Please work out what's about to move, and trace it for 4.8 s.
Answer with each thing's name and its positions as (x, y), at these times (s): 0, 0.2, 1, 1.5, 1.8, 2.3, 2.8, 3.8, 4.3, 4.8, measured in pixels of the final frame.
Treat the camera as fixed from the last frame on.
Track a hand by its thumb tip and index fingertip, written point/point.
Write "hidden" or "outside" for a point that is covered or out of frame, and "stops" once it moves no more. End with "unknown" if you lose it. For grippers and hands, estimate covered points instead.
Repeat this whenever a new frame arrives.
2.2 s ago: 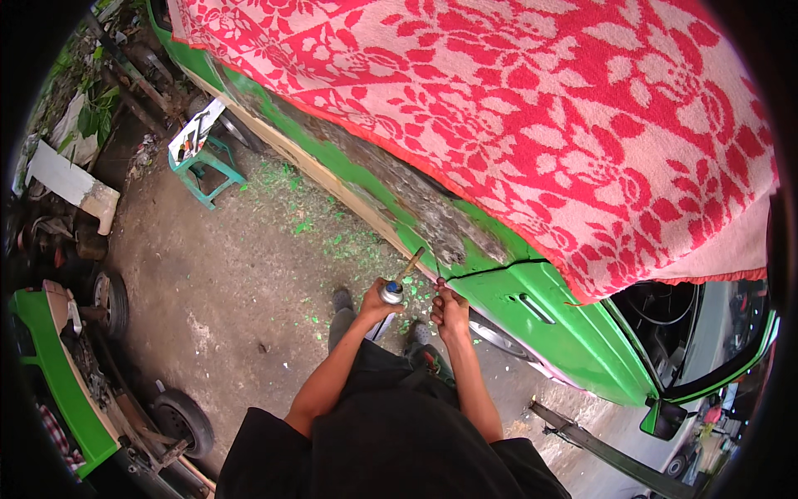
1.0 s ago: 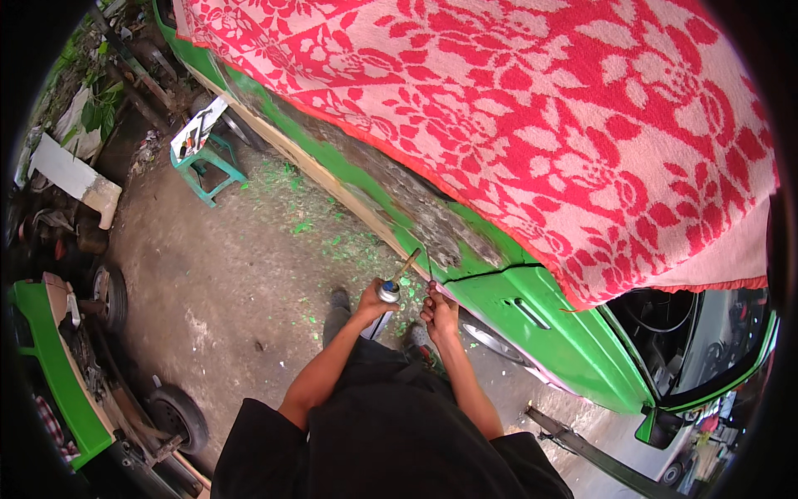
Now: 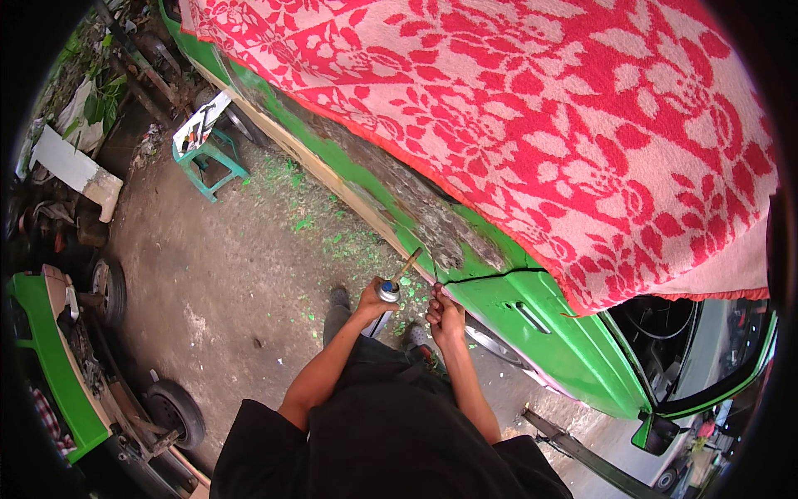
gas canister blowtorch: (389, 292) (388, 293) (388, 292) (386, 291) (385, 291) (386, 288) (385, 287) (378, 287) (371, 283) (374, 278)
red-handled scraper: (438, 286) (440, 287) (437, 287) (436, 289) (436, 288) (435, 284) (434, 285) (425, 275) (418, 277) (417, 278)
left hand: (399, 308)/(389, 287) (397, 308)/(387, 288) (396, 308)/(386, 288) (397, 307)/(387, 288) (396, 307)/(385, 287) (395, 304)/(386, 284) (394, 302)/(385, 283) (387, 302)/(378, 283) (376, 299)/(371, 278) (378, 295)/(373, 274)
right hand: (438, 293)/(436, 288) (441, 296)/(439, 291) (437, 295)/(434, 290) (437, 297)/(432, 296) (438, 296)/(435, 292) (436, 293)/(432, 293) (436, 293)/(432, 292) (425, 282)/(420, 281) (415, 284)/(413, 281) (417, 285)/(414, 280)

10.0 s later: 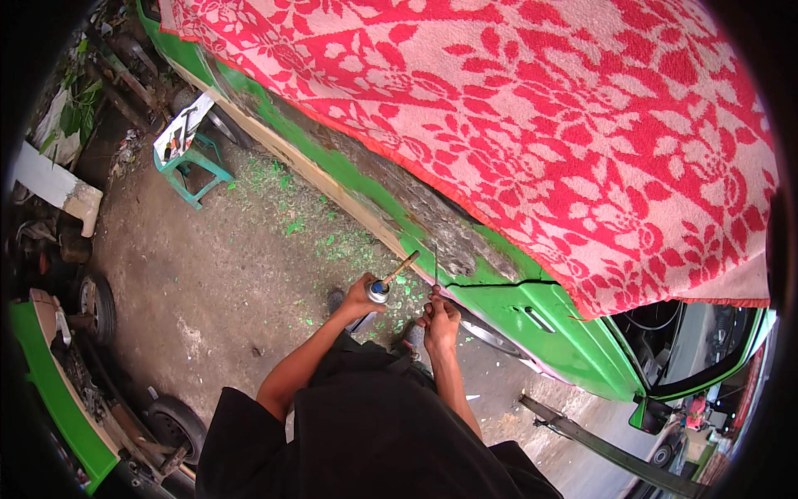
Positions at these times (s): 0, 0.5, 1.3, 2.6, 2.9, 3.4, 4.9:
gas canister blowtorch: (378, 292) (378, 290) (379, 288) (383, 285) (384, 286) (384, 287) (373, 341)
right hand: (433, 294)/(428, 295) (432, 295)/(427, 296) (433, 294)/(428, 295) (437, 296)/(431, 296) (435, 294)/(429, 295) (435, 294)/(429, 296) (449, 286)/(443, 289)

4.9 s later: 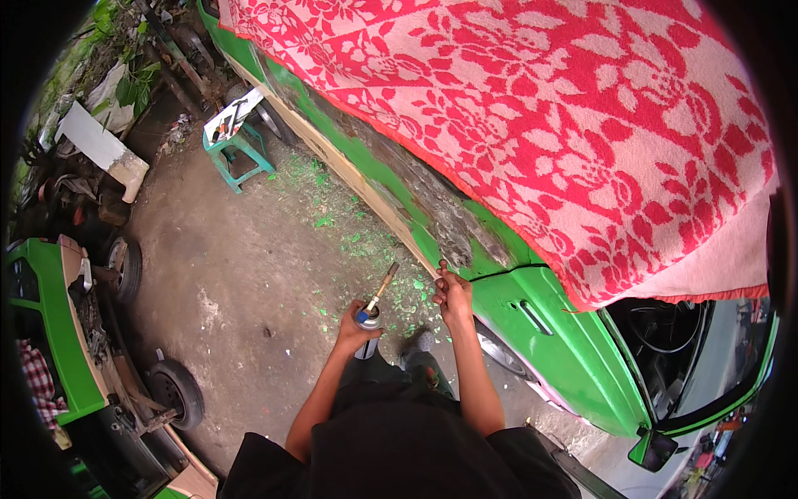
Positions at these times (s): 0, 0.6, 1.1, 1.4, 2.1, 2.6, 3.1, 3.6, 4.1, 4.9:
gas canister blowtorch: (368, 317) (374, 300) (367, 288) (373, 291) (394, 282) (394, 283) (392, 281) (386, 277) (382, 278) (378, 270)
red-handled scraper: (443, 266) (446, 267) (442, 266) (444, 286) (465, 295) (458, 278) (447, 276) (442, 277) (446, 280) (438, 267)
left hand: (383, 333)/(371, 310) (388, 316)/(376, 295) (378, 306)/(368, 282) (383, 309)/(373, 280) (407, 297)/(394, 275) (408, 297)/(394, 275) (406, 297)/(393, 274) (400, 292)/(387, 269) (395, 293)/(383, 270) (393, 287)/(381, 263)
right hand: (446, 271)/(441, 274) (445, 275)/(440, 277) (442, 274)/(439, 275) (444, 297)/(440, 297) (462, 304)/(463, 306) (462, 283)/(453, 287) (451, 281)/(443, 287) (446, 283)/(437, 291) (445, 282)/(437, 290) (441, 275)/(433, 284)

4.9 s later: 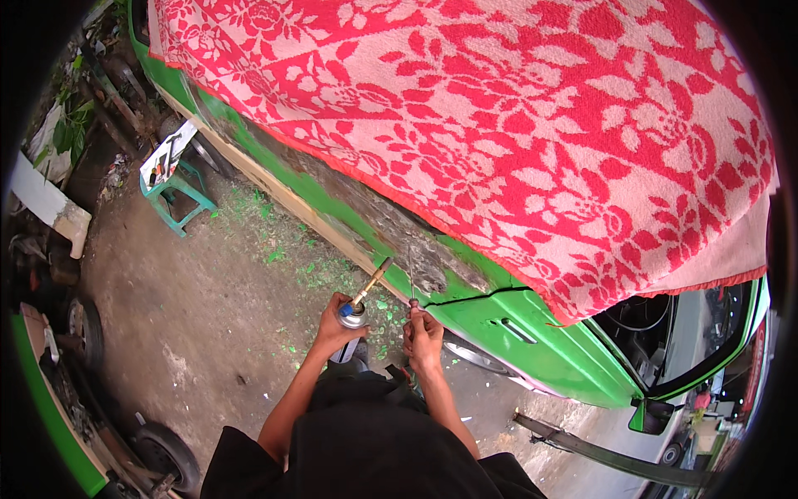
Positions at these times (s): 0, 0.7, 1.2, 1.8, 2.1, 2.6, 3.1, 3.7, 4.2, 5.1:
red-handled scraper: (414, 303) (424, 310) (419, 308) (422, 309) (427, 313) (417, 307) (422, 305) (426, 315) (422, 315) (417, 314)
left hand: (370, 330)/(353, 307) (373, 331)/(355, 307) (377, 333)/(361, 312) (378, 333)/(363, 311) (378, 334)/(362, 313) (369, 330)/(352, 310) (358, 333)/(338, 314) (367, 336)/(348, 317) (375, 338)/(361, 316) (374, 340)/(359, 318)

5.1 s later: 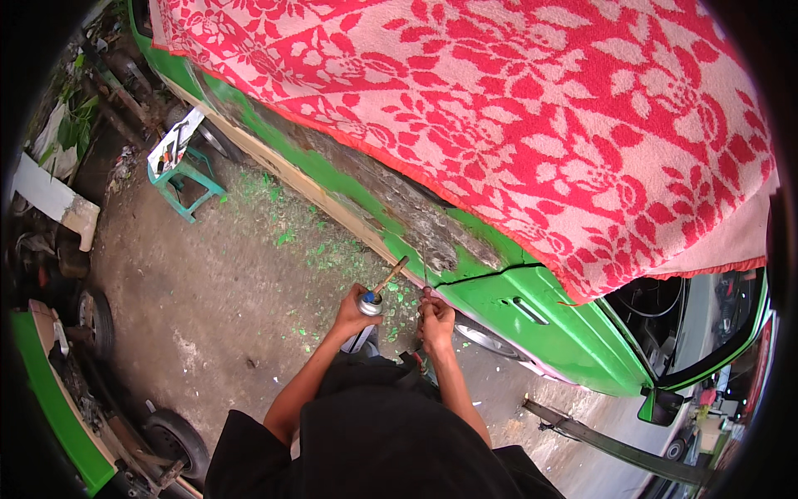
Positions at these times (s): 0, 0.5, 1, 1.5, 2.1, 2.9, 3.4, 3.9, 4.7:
red-handled scraper: (426, 291) (423, 285) (424, 286) (425, 287) (428, 288) (429, 287) (432, 291) (436, 295) (450, 298)
right hand: (423, 297)/(420, 299) (423, 297)/(421, 297) (425, 296)/(423, 300) (427, 296)/(426, 299) (429, 298)/(426, 301) (432, 295)/(431, 297) (435, 299)/(434, 303) (434, 303)/(434, 306) (448, 305)/(446, 308)

